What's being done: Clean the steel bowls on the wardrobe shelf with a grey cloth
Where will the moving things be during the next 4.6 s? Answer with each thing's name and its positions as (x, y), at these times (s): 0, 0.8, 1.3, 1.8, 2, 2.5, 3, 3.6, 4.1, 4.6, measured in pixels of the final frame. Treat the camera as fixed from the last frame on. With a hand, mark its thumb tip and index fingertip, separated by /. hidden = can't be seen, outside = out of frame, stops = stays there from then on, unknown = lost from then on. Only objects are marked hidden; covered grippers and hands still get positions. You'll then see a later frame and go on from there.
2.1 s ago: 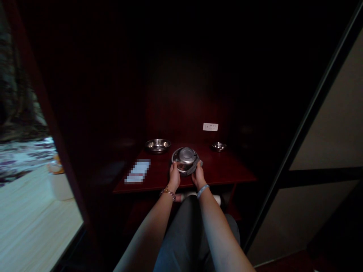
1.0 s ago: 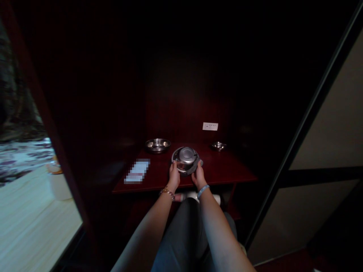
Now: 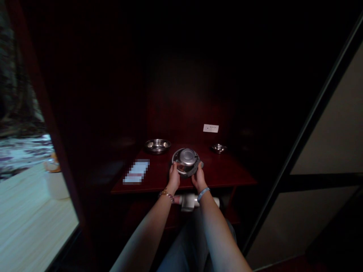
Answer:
steel bowl: (186, 161) (185, 161) (185, 162) (187, 164) (188, 165) (194, 162) (188, 161) (191, 167) (192, 164) (187, 164)
grey cloth: (196, 168) (196, 168) (196, 168) (199, 169) (199, 171) (203, 170) (200, 168) (204, 168) (204, 168) (199, 170)
right hand: (199, 162)/(193, 160) (199, 161)/(192, 160) (199, 161)/(192, 160) (201, 163)/(195, 160) (202, 164)/(196, 161) (207, 165)/(199, 160) (201, 163)/(195, 160) (205, 162)/(200, 163) (204, 165)/(198, 163) (200, 163)/(195, 162)

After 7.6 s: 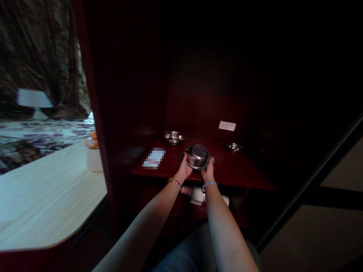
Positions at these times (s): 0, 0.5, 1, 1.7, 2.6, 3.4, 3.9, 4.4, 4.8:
left hand: (190, 151)/(194, 151) (193, 153)/(194, 153) (193, 153)/(194, 153) (192, 152)/(195, 153) (192, 153)/(195, 155) (191, 152)/(193, 155) (192, 152)/(193, 154) (191, 152)/(193, 154) (197, 154)/(198, 155)

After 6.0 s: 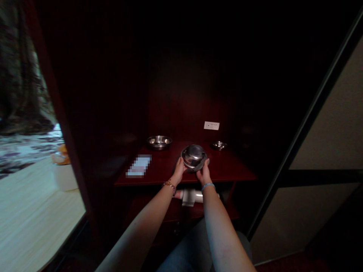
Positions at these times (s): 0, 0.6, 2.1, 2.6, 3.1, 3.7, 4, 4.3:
steel bowl: (193, 156) (193, 162) (186, 156) (186, 157) (190, 159) (191, 159) (191, 160) (194, 158)
left hand: (184, 155)/(187, 155) (181, 156)/(184, 158) (173, 156)/(177, 158) (174, 157)/(178, 159) (177, 158)/(181, 161) (178, 158)/(182, 161) unknown
right hand: (207, 158)/(199, 154) (207, 158)/(201, 156) (200, 153)/(195, 160) (202, 153)/(197, 160) (204, 154)/(199, 157) (205, 155)/(200, 157) (205, 155)/(200, 157) (209, 156)/(203, 155)

